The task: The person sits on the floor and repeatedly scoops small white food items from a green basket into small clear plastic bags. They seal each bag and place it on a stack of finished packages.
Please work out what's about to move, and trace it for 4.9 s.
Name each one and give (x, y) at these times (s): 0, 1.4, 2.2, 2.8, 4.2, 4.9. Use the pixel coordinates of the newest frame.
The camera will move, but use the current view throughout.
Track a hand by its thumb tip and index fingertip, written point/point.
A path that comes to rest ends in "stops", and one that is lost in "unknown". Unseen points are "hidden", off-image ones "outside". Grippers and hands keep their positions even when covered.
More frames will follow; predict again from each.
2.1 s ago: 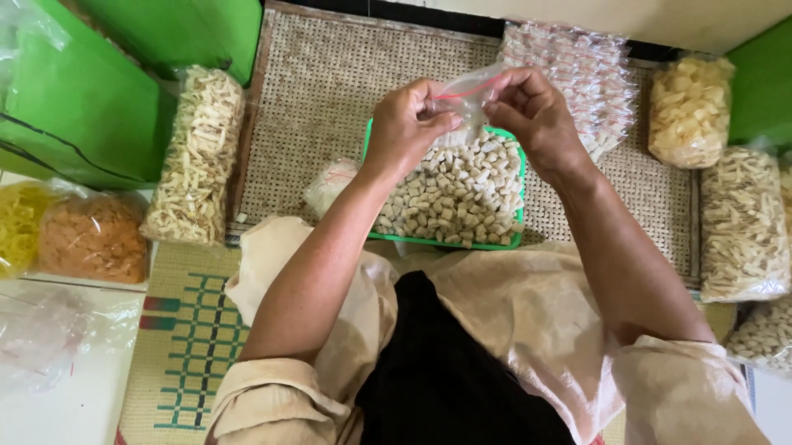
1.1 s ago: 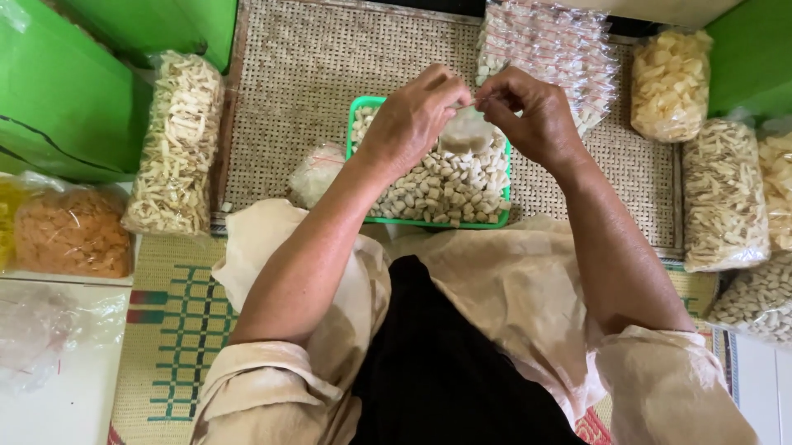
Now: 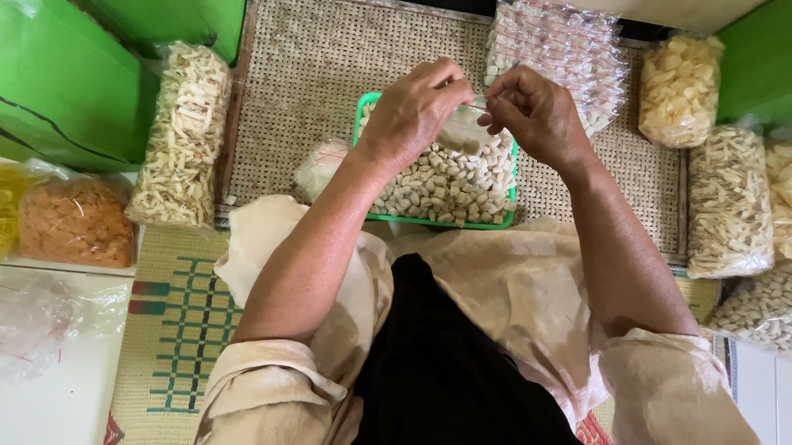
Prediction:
small clear zip bag with red seal: (463, 126) (466, 119) (434, 74) (434, 75) (452, 105) (458, 118)
small white food piece: hidden hidden hidden hidden (503, 82) (472, 97)
left hand: (463, 101)/(461, 100) (447, 115)/(444, 115) (393, 82)/(407, 78) (399, 94)/(407, 79) (420, 99)/(427, 106) (442, 114)/(440, 124)
right hand: (492, 101)/(487, 99) (481, 99)/(476, 99) (483, 114)/(473, 108) (478, 122)/(469, 120) (519, 94)/(508, 70) (483, 111)/(479, 84)

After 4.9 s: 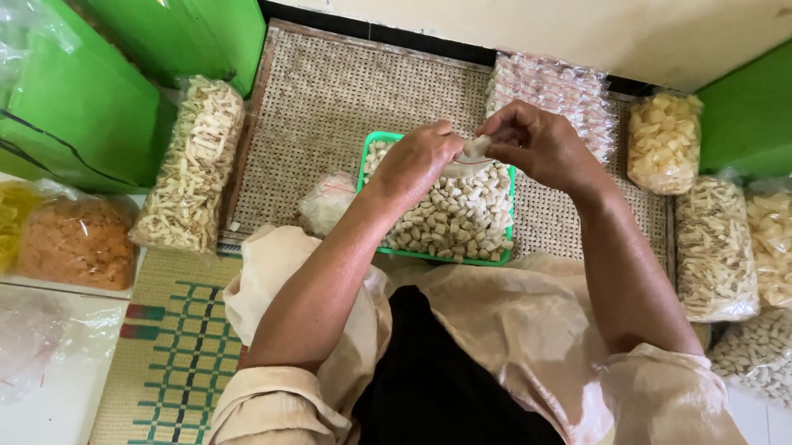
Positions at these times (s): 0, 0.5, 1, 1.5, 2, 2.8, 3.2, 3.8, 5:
small clear zip bag with red seal: (465, 161) (465, 169) (468, 149) (468, 149) (465, 138) (443, 115) (439, 110) (440, 113) (466, 173)
left hand: (450, 156)/(448, 166) (455, 163)/(455, 165) (455, 147)/(446, 150) (456, 146)/(447, 151) (444, 128)/(447, 133) (425, 114)/(423, 116) (416, 115)/(417, 116) (421, 120)/(424, 117) (450, 166)/(452, 163)
right hand: (490, 157)/(487, 134) (483, 145)/(474, 136) (471, 180)/(472, 148) (455, 180)/(454, 162) (486, 148)/(473, 120) (459, 152)/(457, 153) (439, 144)/(444, 154) (415, 158)/(447, 139) (482, 157)/(478, 153)

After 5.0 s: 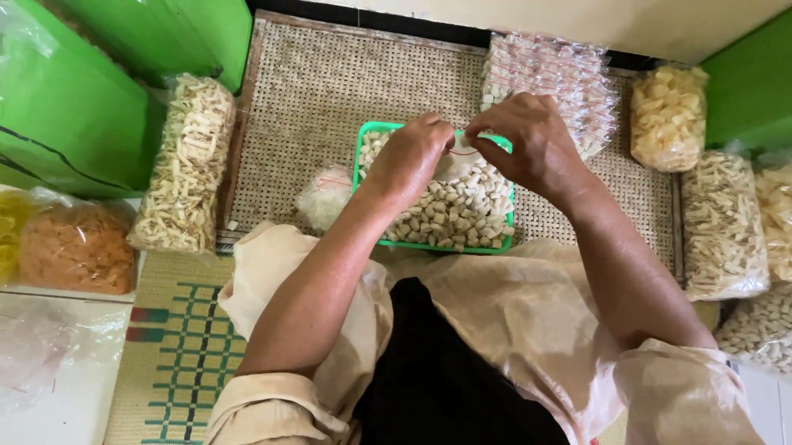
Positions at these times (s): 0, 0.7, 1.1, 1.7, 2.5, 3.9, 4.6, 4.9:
small clear zip bag with red seal: (458, 161) (457, 144) (455, 142) (458, 130) (457, 129) (437, 117) (441, 118) (439, 123)
left hand: (442, 154)/(444, 151) (449, 145)/(447, 144) (449, 142)/(444, 145) (445, 135)/(438, 138) (440, 128)/(443, 131) (419, 113)/(420, 115) (426, 119)/(424, 121) (425, 120)/(419, 127)
right hand: (474, 143)/(468, 139) (483, 150)/(480, 109) (462, 148)/(464, 128) (455, 137)/(461, 109) (456, 141)/(452, 103) (495, 156)/(489, 149) (480, 167)/(478, 160) (480, 154)/(482, 144)

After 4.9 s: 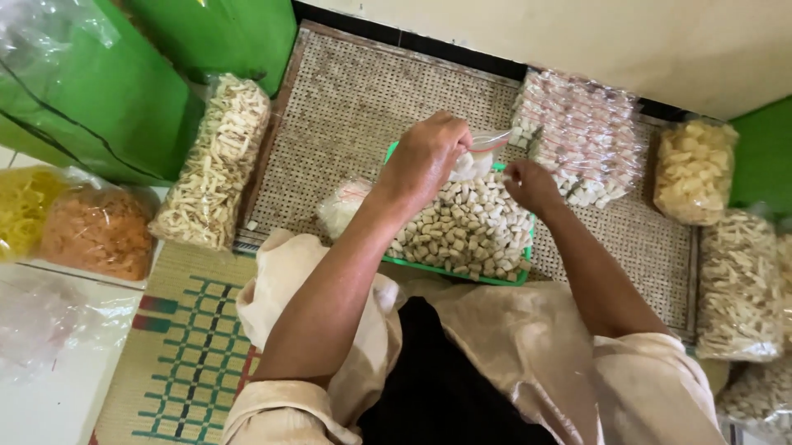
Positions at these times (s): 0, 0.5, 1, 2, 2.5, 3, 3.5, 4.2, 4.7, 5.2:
small clear zip bag with red seal: (478, 155) (486, 174) (482, 185) (489, 167) (489, 160) (488, 158) (485, 160) (483, 162) (484, 165) (489, 178)
small white food piece: (505, 178) (513, 146) hidden hidden hidden hidden hidden hidden hidden hidden
small white food piece: hidden hidden hidden hidden hidden hidden hidden (514, 214) (551, 135) (498, 159)
left hand: (463, 149)/(458, 156) (475, 169)/(472, 177) (479, 173)/(479, 181) (471, 155)/(476, 159) (468, 148)/(473, 153) (466, 146)/(471, 151) (465, 148)/(469, 153) (466, 156)/(466, 162) (470, 162)/(464, 165) (472, 172)/(480, 169)
right hand: (505, 184)/(507, 174) (517, 160)/(527, 140) (501, 168)/(494, 160) (518, 164)/(509, 146) (518, 216)/(510, 209) (510, 221)/(507, 214) (505, 219)/(505, 213) (505, 221)/(510, 213) (554, 147)/(558, 135) (510, 166)/(514, 160)

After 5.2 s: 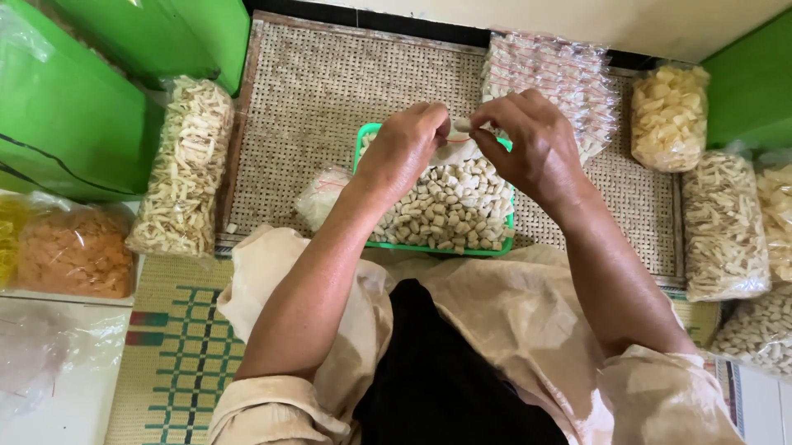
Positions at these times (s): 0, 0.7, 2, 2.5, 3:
small clear zip bag with red seal: (455, 146) (454, 156) (462, 164) (462, 166) (481, 148)
left hand: (438, 142)/(444, 138) (437, 144)/(448, 139) (452, 146)/(459, 129) (456, 150)/(469, 120) (452, 140)/(458, 79)
right hand: (475, 131)/(477, 124) (468, 136)/(471, 133) (471, 148)/(472, 141) (470, 150)/(467, 132) (491, 126)/(486, 108)

